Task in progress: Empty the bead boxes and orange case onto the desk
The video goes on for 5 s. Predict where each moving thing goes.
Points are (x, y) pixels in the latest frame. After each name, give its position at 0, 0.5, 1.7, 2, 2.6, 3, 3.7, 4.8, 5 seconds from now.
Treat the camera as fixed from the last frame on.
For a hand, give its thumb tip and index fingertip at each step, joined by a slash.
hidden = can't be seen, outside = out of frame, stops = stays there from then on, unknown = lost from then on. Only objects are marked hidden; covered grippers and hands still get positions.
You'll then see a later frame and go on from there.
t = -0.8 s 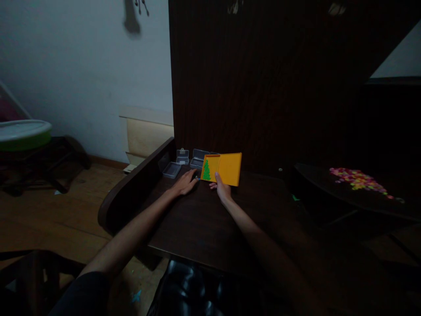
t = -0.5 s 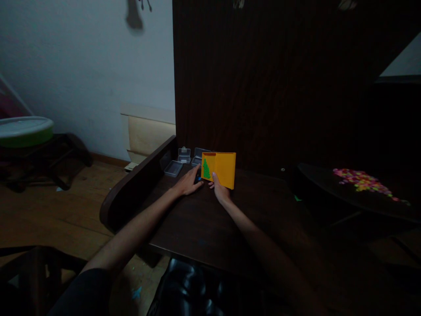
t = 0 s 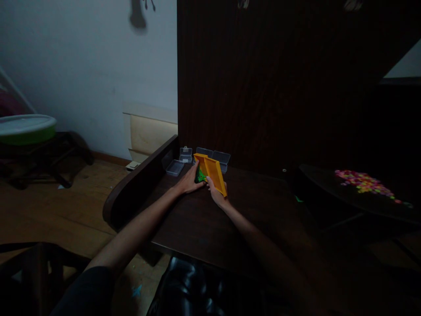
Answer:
orange hinged plastic case: (215, 169) (211, 170) (217, 167) (233, 170) (258, 178) (252, 183) (244, 177) (242, 172) (241, 171)
bunch of green beads: (204, 175) (201, 179) (202, 181) (202, 183) (203, 180) stops
left hand: (206, 184)/(199, 160) (204, 183)/(203, 167) (206, 194)/(205, 171) (204, 198)/(206, 174) (207, 182)/(209, 178) (205, 181)/(206, 180) (204, 182)/(207, 181) (204, 181)/(208, 172) (205, 181)/(208, 172)

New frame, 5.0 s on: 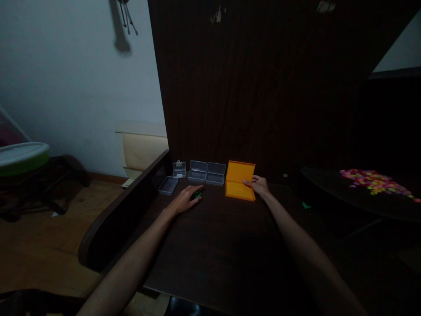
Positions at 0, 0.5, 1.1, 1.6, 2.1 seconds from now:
left hand: (201, 198)/(204, 187) (201, 200)/(197, 181) (202, 197)/(201, 191) (201, 197)/(202, 193) (182, 181)/(191, 179)
right hand: (241, 181)/(246, 180) (249, 181)/(254, 180) (246, 198)/(248, 200) (245, 197)/(247, 196) (259, 218)/(257, 218)

